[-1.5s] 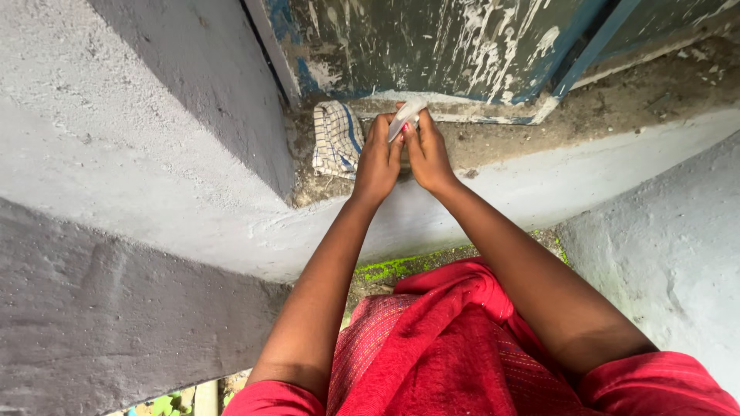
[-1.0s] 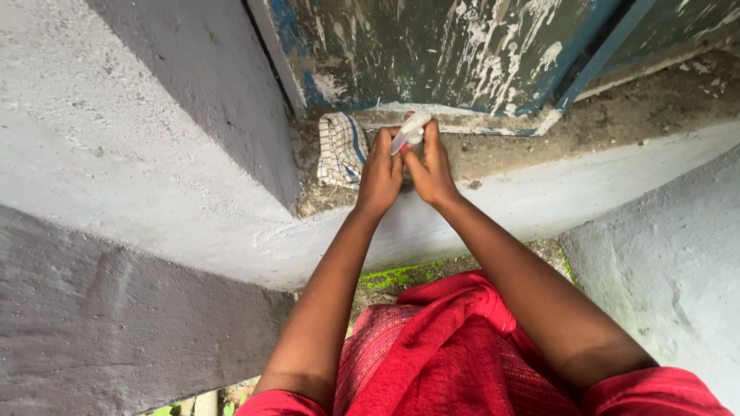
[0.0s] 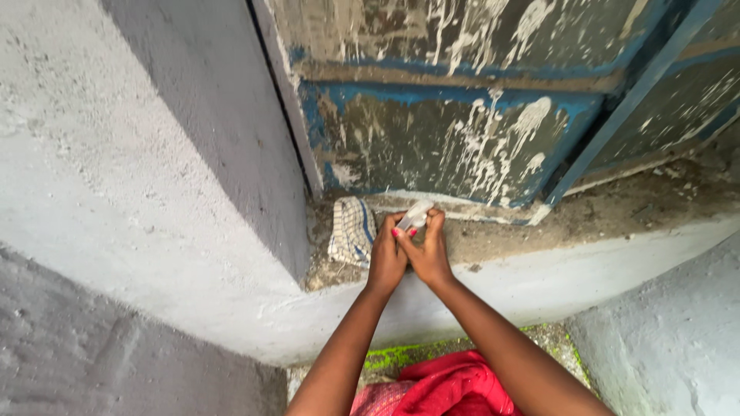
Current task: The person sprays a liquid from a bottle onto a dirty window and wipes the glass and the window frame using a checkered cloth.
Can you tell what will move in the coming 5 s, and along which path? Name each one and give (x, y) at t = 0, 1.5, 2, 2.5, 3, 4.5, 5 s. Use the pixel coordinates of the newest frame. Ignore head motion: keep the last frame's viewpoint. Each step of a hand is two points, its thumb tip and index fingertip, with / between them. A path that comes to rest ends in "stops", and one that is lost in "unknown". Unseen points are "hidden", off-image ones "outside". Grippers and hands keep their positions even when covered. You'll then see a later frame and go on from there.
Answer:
clear spray bottle with white nozzle: (412, 229) outside outside (445, 1) outside outside outside
left hand: (406, 229)/(404, 216) (529, 31)/outside (505, 50)/outside (488, 76)/outside (492, 44)/outside (545, 18)/outside (535, 54)/outside
right hand: (397, 230)/(421, 211) outside outside outside outside outside outside

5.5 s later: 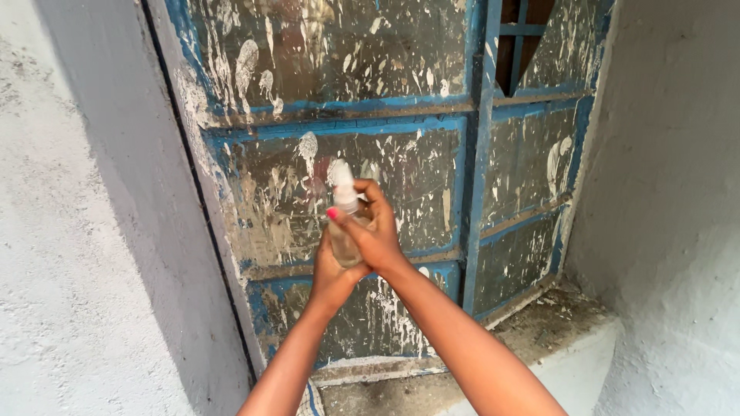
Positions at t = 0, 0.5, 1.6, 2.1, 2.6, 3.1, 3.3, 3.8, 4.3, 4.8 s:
clear spray bottle with white nozzle: (346, 225) (362, 251) (337, 334) (390, 336) (359, 380) (395, 384) (396, 385) (398, 388) (362, 377) (353, 380)
left hand: (373, 261)/(354, 219) (386, 284)/(364, 243) (366, 364)/(351, 321) (402, 379)/(392, 329) (394, 406)/(368, 369) outside/(398, 380) outside/(403, 378) outside/(397, 381) (375, 399)/(350, 372) (323, 406)/(309, 383)
right hand: (332, 214)/(343, 188) (354, 238)/(362, 214) (321, 326)/(331, 302) (384, 320)/(398, 307) (345, 378)/(347, 348) (389, 371)/(398, 345) (385, 373)/(394, 358) (390, 375)/(402, 361) (355, 375)/(364, 339) (342, 377)/(352, 342)

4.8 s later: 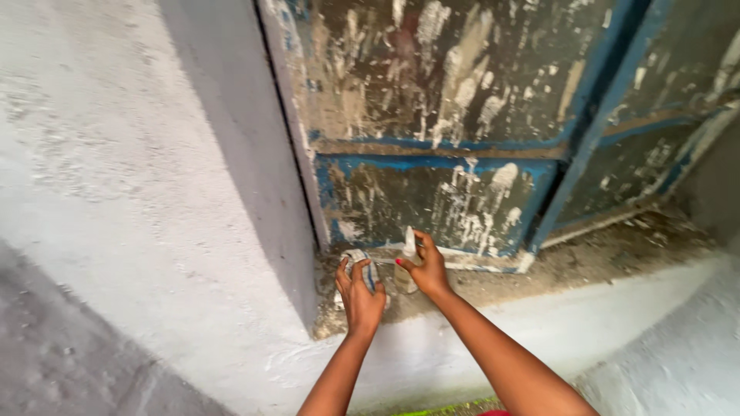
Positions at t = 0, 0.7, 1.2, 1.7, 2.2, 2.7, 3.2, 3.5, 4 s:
checkered cloth with blue stripe: (358, 277) (389, 153) outside outside outside outside outside outside outside
left hand: (379, 283)/(367, 261) (386, 178)/(381, 162) outside outside (431, 3)/outside (495, 0)/outside outside outside outside
right hand: (398, 261)/(412, 232) (436, 181)/(466, 147) outside outside outside outside outside outside outside

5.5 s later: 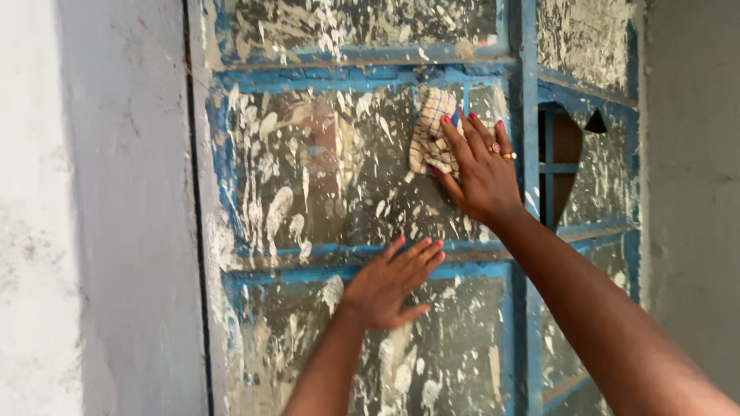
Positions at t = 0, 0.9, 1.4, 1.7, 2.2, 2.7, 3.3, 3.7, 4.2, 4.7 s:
checkered cloth with blue stripe: (442, 136) (431, 140) (339, 145) (286, 195) (257, 203) (395, 167) (434, 123) (445, 149) (456, 147) (454, 125)
right hand: (440, 173)/(448, 120) (436, 171)/(424, 138) (362, 162)/(320, 155) (294, 208)/(291, 189) (286, 205)/(250, 212) (409, 192)/(390, 164) (421, 153)/(425, 105) (424, 200)/(420, 154) (430, 184)/(420, 152) (418, 150)/(419, 100)

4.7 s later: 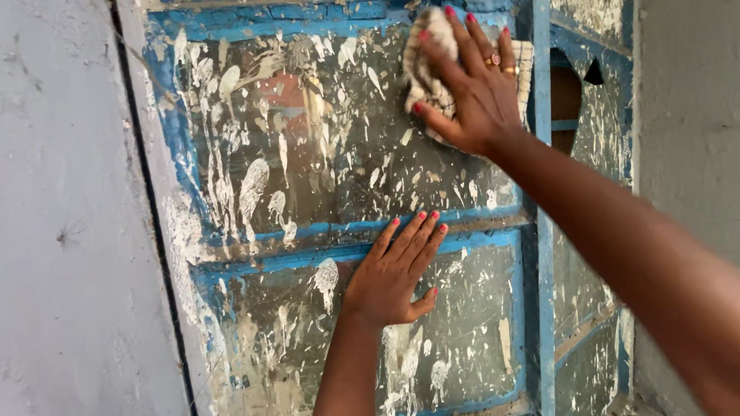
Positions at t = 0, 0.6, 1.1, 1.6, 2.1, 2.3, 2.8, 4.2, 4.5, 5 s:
checkered cloth with blue stripe: (457, 75) (460, 82) (465, 82) (429, 30) (320, 135) (376, 122) (431, 139) (467, 120) (467, 119) (462, 135)
right hand: (416, 107)/(414, 46) (424, 109)/(429, 50) (441, 79)/(434, 39) (392, 38)/outside (301, 178)/(268, 154) (354, 173)/(324, 143) (409, 169)/(390, 137) (446, 138)/(442, 98) (442, 153)/(451, 91) (449, 143)/(441, 99)

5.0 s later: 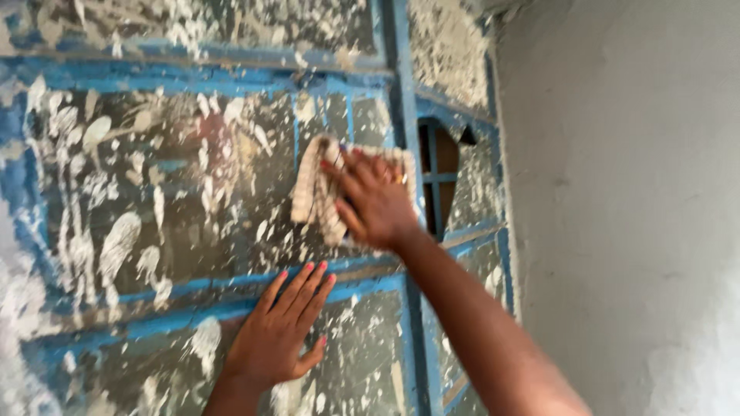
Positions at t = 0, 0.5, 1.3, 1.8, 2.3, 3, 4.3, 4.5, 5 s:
checkered cloth with blue stripe: (347, 194) (346, 191) (346, 186) (340, 205) (343, 200) (347, 205) (348, 145) (349, 125) (354, 120)
left hand: (325, 339)/(327, 276) (326, 342)/(326, 278) (324, 344)/(326, 278) (324, 343)/(329, 280) (302, 236)/(283, 183) (302, 243)/(287, 186) (308, 237)/(279, 183) stops
right hand: (334, 202)/(328, 162) (317, 201)/(309, 146) (327, 189)/(340, 135) (324, 248)/(326, 169) (322, 229)/(325, 166) (321, 267)/(305, 202) (320, 175)/(322, 131) (319, 154)/(322, 112) (324, 142)/(325, 101)

